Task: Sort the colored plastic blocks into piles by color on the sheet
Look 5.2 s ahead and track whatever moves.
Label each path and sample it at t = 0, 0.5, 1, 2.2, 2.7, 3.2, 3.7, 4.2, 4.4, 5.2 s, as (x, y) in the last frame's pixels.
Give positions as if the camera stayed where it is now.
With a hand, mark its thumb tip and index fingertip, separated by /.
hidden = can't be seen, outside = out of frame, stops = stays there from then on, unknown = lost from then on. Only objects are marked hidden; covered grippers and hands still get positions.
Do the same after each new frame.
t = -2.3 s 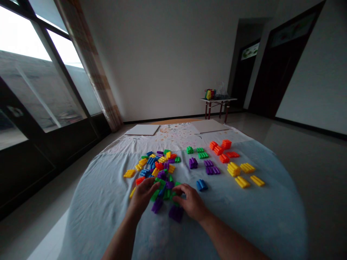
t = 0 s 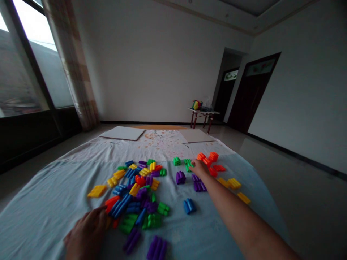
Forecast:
green ridged block: (163, 209) (163, 209) (164, 209) (189, 169) (190, 168) (191, 167) (191, 167) (191, 167) (191, 167) hidden
green ridged block: (155, 220) (155, 220) (155, 220) (155, 220) (155, 220) (155, 220) (152, 221) (163, 221) (163, 221) (189, 166)
right hand: (191, 168)/(190, 166) (181, 177)/(180, 174) (165, 216)/(158, 205) (192, 175)/(183, 166) unknown

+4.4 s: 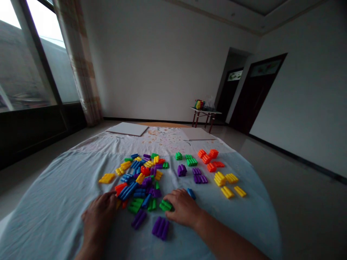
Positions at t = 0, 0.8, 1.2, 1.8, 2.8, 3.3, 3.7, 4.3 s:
green ridged block: (165, 206) (190, 161) (190, 161) (190, 161) (191, 161) (191, 161) hidden hidden
narrow green block: (152, 205) (152, 205) (152, 205) (152, 205) (165, 199) (166, 200) (191, 160) (192, 160)
small purple block: (155, 193) (155, 193) (155, 193) (155, 193) (164, 191) stops
right hand: (167, 215)/(164, 202) (191, 161)/(192, 160) (193, 162)/(194, 160) (190, 163)/(191, 162) (165, 207)/(164, 197) (169, 206)/(166, 197) (196, 161)/(195, 158) (196, 160)/(195, 159)

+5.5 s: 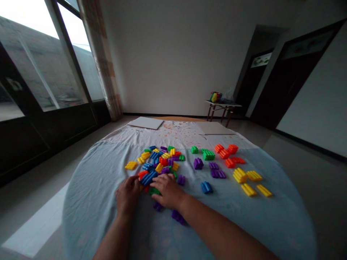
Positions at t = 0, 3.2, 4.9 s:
wide green ridged block: (155, 191) (205, 151) (208, 152)
left hand: (137, 180)/(139, 178) (131, 176)/(132, 180) unknown
right hand: (152, 196)/(150, 187) (203, 149)/(197, 148) (221, 173)/(214, 163)

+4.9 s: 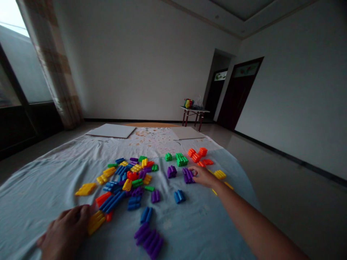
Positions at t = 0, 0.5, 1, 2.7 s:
small purple block: (156, 196) (156, 196) (156, 196) (191, 175)

